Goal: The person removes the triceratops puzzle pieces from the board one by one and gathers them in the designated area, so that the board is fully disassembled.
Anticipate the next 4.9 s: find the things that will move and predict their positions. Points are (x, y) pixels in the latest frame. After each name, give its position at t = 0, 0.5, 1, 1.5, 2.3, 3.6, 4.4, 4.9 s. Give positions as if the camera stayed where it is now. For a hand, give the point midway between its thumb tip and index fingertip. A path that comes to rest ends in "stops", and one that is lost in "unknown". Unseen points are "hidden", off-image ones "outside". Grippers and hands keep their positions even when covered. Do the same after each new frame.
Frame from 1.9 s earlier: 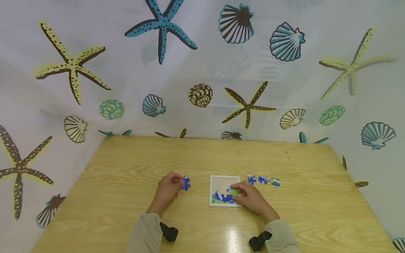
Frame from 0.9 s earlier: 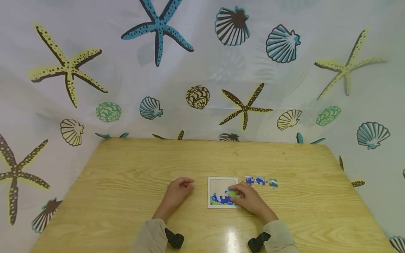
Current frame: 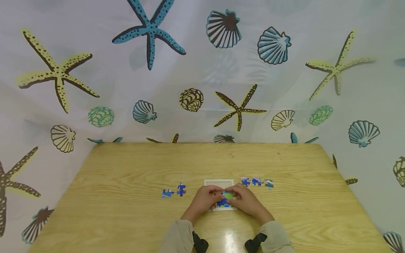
green and light blue puzzle piece: (228, 195) (228, 195) (228, 194) (229, 194) (222, 192) (195, 188) stops
left hand: (212, 186) (212, 188) (212, 189) (212, 188) (205, 184) (183, 182) (197, 188) (201, 192)

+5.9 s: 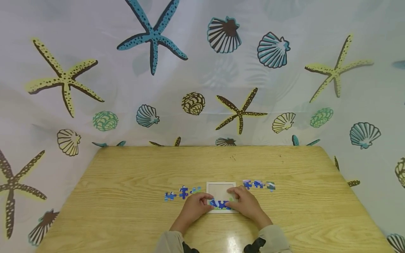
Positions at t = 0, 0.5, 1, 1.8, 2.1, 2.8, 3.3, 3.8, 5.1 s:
blue and green corner puzzle piece: (213, 204) (214, 204) (213, 203) (212, 204) (208, 201) (177, 207) (168, 210) stops
left hand: (203, 195) (202, 195) (202, 195) (200, 190) (196, 187) (169, 194) (160, 196) (160, 195) (205, 193)

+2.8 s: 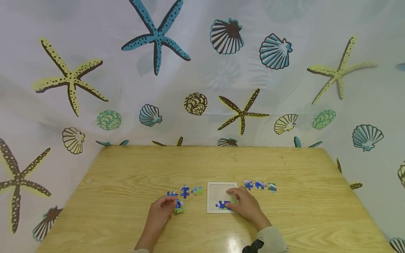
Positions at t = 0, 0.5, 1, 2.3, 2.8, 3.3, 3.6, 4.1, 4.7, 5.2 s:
blue and green corner puzzle piece: (178, 207) (170, 209) stops
left hand: (170, 193) (162, 195) (161, 194) (206, 193) (209, 195) (210, 197) (210, 196) (209, 197) (208, 194) (201, 194)

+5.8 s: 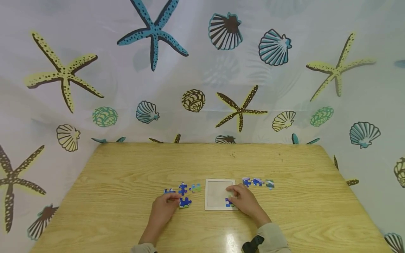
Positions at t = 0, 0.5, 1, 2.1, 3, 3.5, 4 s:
left hand: (173, 191) (171, 192) (174, 191) (213, 192) stops

